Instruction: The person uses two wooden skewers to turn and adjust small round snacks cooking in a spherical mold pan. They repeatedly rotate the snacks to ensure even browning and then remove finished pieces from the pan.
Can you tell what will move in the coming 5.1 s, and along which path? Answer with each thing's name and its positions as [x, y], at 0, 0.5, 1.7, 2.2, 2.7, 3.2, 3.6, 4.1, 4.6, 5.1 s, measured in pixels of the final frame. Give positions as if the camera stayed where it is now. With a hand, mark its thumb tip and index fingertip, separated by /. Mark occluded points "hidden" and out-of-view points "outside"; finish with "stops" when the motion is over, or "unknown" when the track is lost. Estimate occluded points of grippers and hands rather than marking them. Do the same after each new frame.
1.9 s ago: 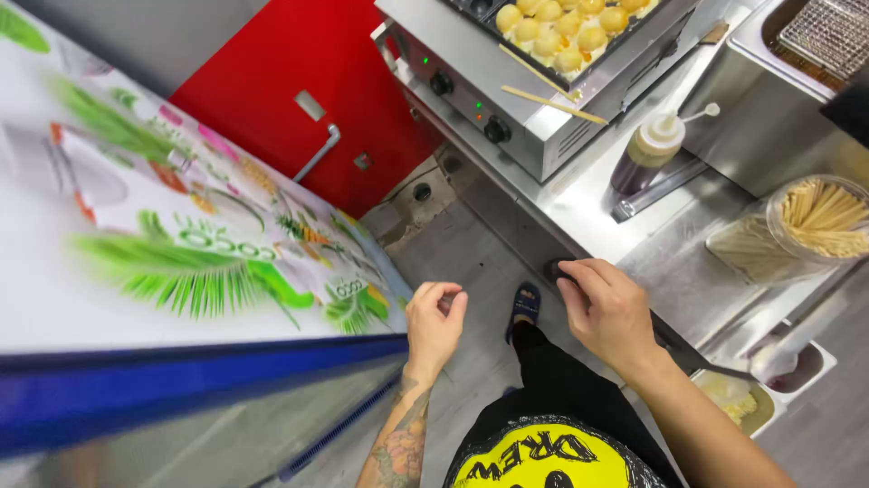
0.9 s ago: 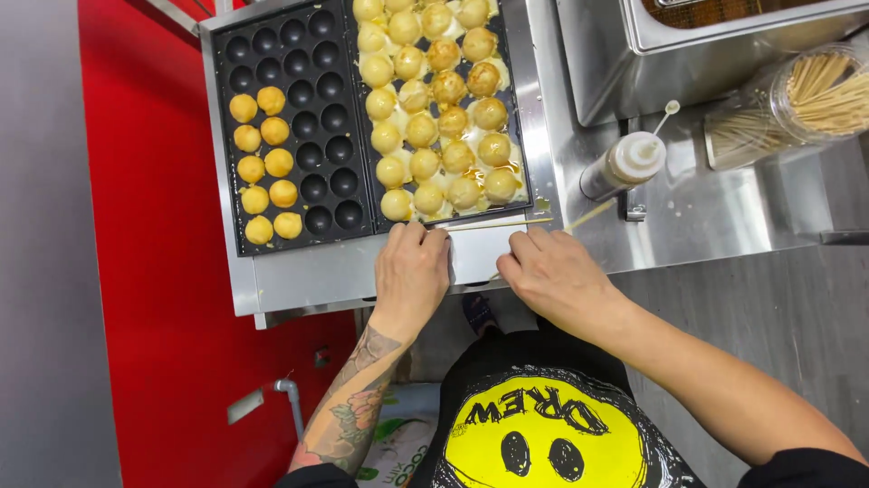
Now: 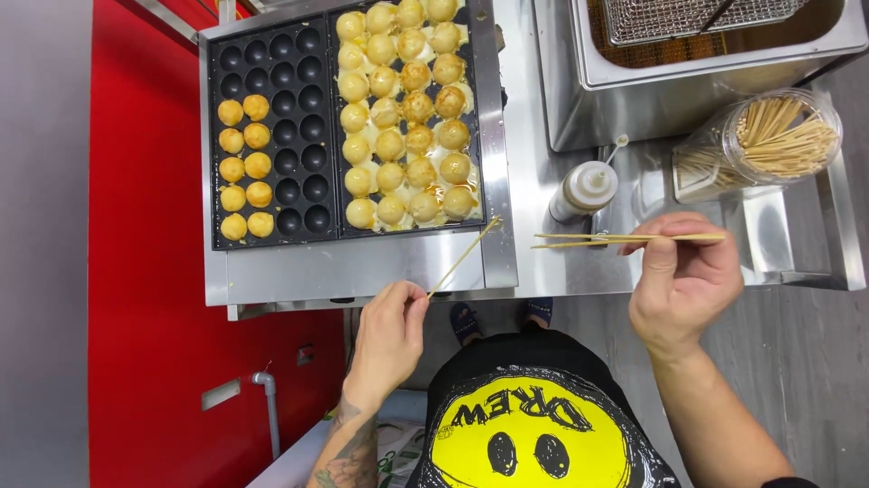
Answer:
wooden skewer: [455, 266] [462, 264] [260, 192] [284, 174] [267, 186] [271, 222] [272, 227] [269, 224] [273, 227] [299, 217]
wooden skewer: [630, 237] [643, 256] [295, 160] [305, 173] [316, 177] [353, 177] [387, 178] [305, 223] [366, 213] [331, 203]
wooden skewer: [627, 243] [645, 253] [398, 215] stops
left hand: [421, 302]/[418, 301] [421, 281]/[419, 280] [282, 186]/[270, 180] [297, 174]/[288, 166] [285, 180]/[273, 171] [287, 215]/[282, 207] [288, 220]/[283, 214] [283, 220]/[278, 214] [288, 223]/[283, 217] [318, 214]/[310, 205]
right hand: [655, 236]/[664, 244] [665, 249]/[680, 247] [336, 186]/[315, 177] [342, 199]/[326, 189] [351, 196]/[337, 188] [379, 179]/[371, 174] [400, 176]/[391, 171] [353, 256]/[331, 245] [397, 214]/[386, 209] [370, 226]/[356, 217]

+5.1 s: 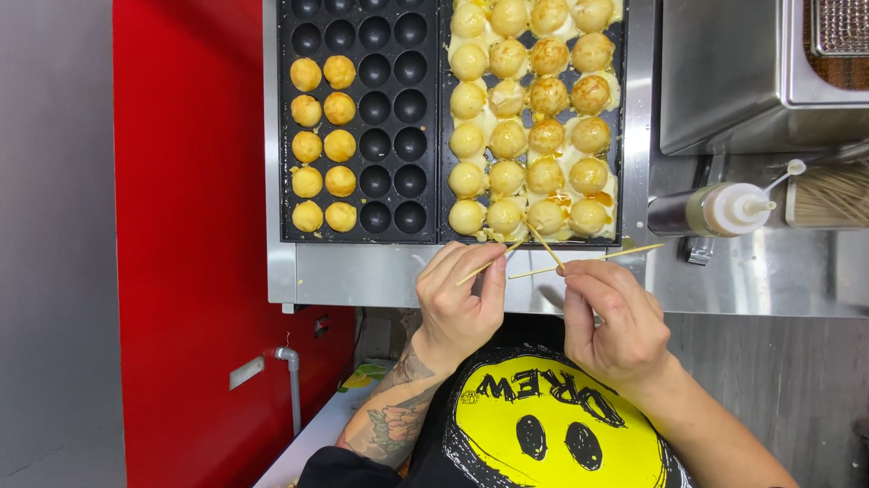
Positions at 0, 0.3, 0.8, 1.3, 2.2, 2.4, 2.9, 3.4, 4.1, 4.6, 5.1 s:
wooden skewer: [489, 263] [482, 258] [487, 234] [510, 216] [529, 207] [537, 203] [530, 206] [505, 174] [500, 174] [503, 184] [484, 244]
wooden skewer: [558, 262] [559, 273] [616, 223] [699, 226] [617, 188] [605, 207] [635, 255] [661, 190] [677, 182] [636, 176] [671, 249]
left hand: [499, 256]/[500, 248] [496, 245]/[497, 237] [504, 222]/[504, 215] [527, 208]/[526, 199] [544, 200]/[544, 193] [549, 197]/[552, 188] [545, 196]/[548, 190] [513, 166]/[510, 160] [508, 165]/[507, 161] [520, 175]/[520, 171] [511, 231]/[508, 224]
right hand: [570, 280]/[574, 275] [570, 296]/[576, 292] [638, 221]/[634, 219] [742, 220]/[731, 227] [620, 193]/[627, 189] [612, 225]/[621, 221] [646, 266]/[653, 264] [680, 187]/[678, 190] [706, 179]/[704, 179] [672, 172]/[672, 170] [687, 249]/[690, 247]

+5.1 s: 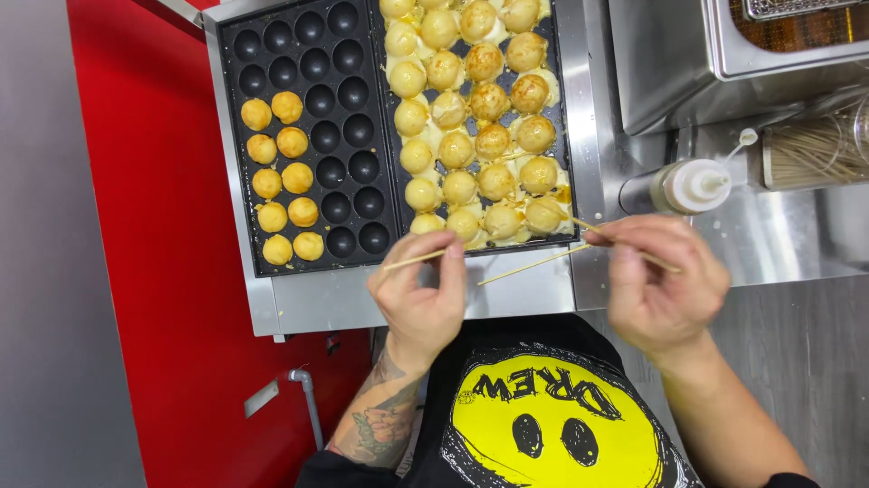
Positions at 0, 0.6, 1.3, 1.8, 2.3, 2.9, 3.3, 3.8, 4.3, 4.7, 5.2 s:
wooden skewer: [429, 256] [469, 260] [431, 187] [378, 99] [363, 124] [400, 133] [371, 143] [352, 147] [359, 137] [325, 84] [342, 63]
wooden skewer: [607, 236] [571, 270] [640, 194] [642, 61] [647, 45] [456, 165] [469, 198] [487, 131] [526, 119] [499, 59] [489, 35]
left hand: [454, 240]/[449, 234] [484, 248]/[482, 242] [444, 173]/[440, 163] [391, 91]/[389, 84] [373, 115]/[368, 105] [411, 135]/[410, 132] [384, 137]/[382, 136] [359, 140]/[356, 134] [360, 131]/[360, 124] [331, 76]/[330, 71] [345, 54]/[346, 48]
right hand: [623, 234]/[623, 233] [587, 294]/[590, 290] [663, 199]/[663, 195] [665, 54]/[655, 63] [675, 24]/[666, 27] [472, 174]/[462, 169] [490, 186]/[480, 186] [506, 117]/[500, 120] [547, 103]/[543, 111] [524, 37]/[518, 39] [502, 7]/[498, 15]

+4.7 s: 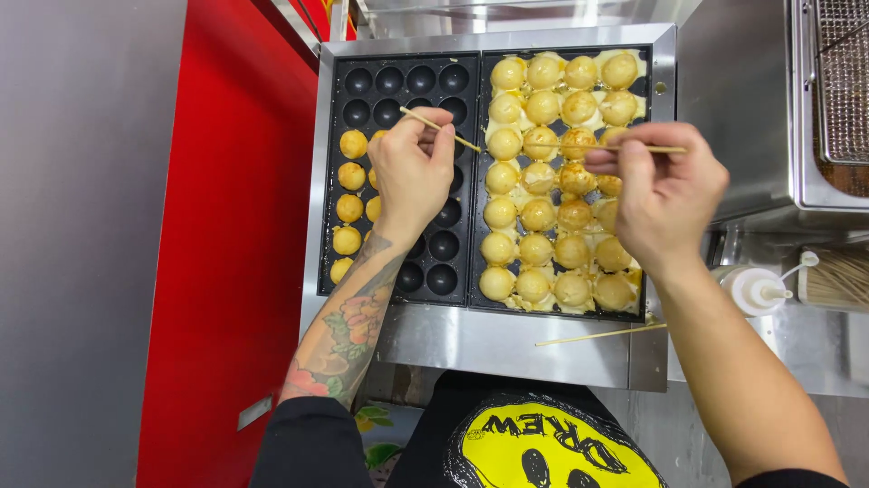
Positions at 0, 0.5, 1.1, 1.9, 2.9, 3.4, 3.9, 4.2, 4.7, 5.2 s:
wooden skewer: [440, 129] [458, 115] [542, 95] [606, 84] [600, 36] [563, 39] [514, 53] [515, 57] [497, 68] [491, 68]
wooden skewer: [607, 148] [594, 123] [633, 109] [679, 158] [678, 124] [624, 94] [591, 83] [575, 133] [591, 106] [603, 97]
left hand: [448, 124]/[448, 120] [465, 109]/[466, 104] [553, 91]/[553, 83] [619, 83]/[618, 81] [612, 40]/[615, 34] [574, 40]/[576, 35] [525, 54]/[526, 49] [519, 53]/[522, 49] [501, 63]/[502, 60] [503, 70]/[501, 64]
right hand: [635, 136]/[629, 135] [613, 105]/[606, 109] [658, 94]/[649, 102] [695, 159]/[694, 159] [682, 118]/[682, 121] [624, 91]/[626, 91] [595, 80]/[594, 80] [576, 126]/[577, 124] [599, 96]/[592, 102] [635, 77]/[624, 85]

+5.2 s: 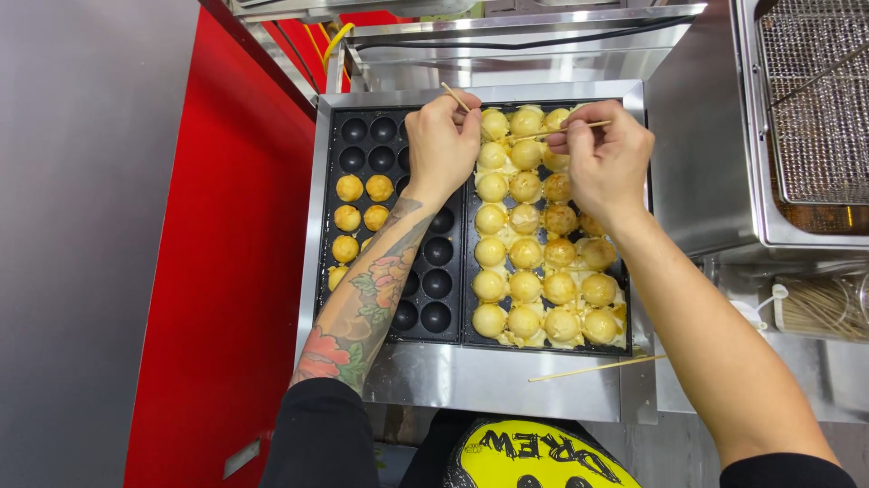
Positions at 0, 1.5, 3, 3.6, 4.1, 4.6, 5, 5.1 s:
wooden skewer: [466, 108] [466, 128] [457, 175] [445, 180] [453, 209] [449, 210] [480, 214] [488, 217]
wooden skewer: [561, 131] [539, 153] [528, 185] [565, 183] [526, 239] [582, 216] [608, 230] [599, 240]
left hand: [476, 110]/[475, 105] [477, 126]/[478, 123] [462, 171]/[462, 169] [450, 174]/[451, 171] [453, 203]/[453, 201] [454, 204]/[453, 200] [488, 209]/[486, 205] [494, 213]/[493, 208]
right hand: [586, 115]/[577, 121] [553, 142]/[547, 146] [539, 174]/[535, 178] [573, 171]/[567, 176] [531, 240]/[530, 240] [606, 205]/[597, 210] [634, 226]/[625, 228] [626, 233]/[617, 234]

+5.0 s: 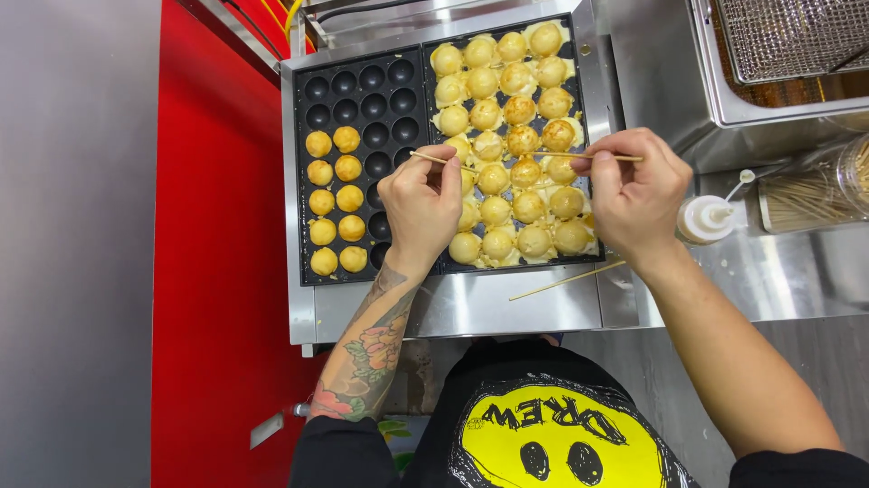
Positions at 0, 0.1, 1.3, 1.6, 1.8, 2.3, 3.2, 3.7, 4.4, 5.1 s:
wooden skewer: [447, 163] [456, 165] [491, 207] [487, 228] [496, 228] [504, 230] [522, 259] [428, 268] [378, 216] [395, 28]
wooden skewer: [581, 156] [572, 167] [605, 240] [620, 234] [651, 233] [668, 220] [626, 280] [550, 246] [583, 200] [493, 31]
left hand: [454, 157]/[452, 152] [461, 159]/[460, 154] [502, 202]/[500, 197] [498, 223]/[497, 218] [505, 222]/[503, 217] [515, 226]/[513, 219] [535, 252]/[531, 245] [444, 260]/[439, 254] [387, 210]/[384, 203] [398, 19]/[398, 19]
right hand: [607, 146]/[598, 150] [598, 155]/[590, 158] [618, 237]/[617, 239] [640, 231]/[636, 235] [676, 221]/[665, 229] [705, 211]/[695, 216] [636, 301]/[638, 293] [566, 252]/[566, 249] [582, 188]/[574, 196] [498, 27]/[489, 21]

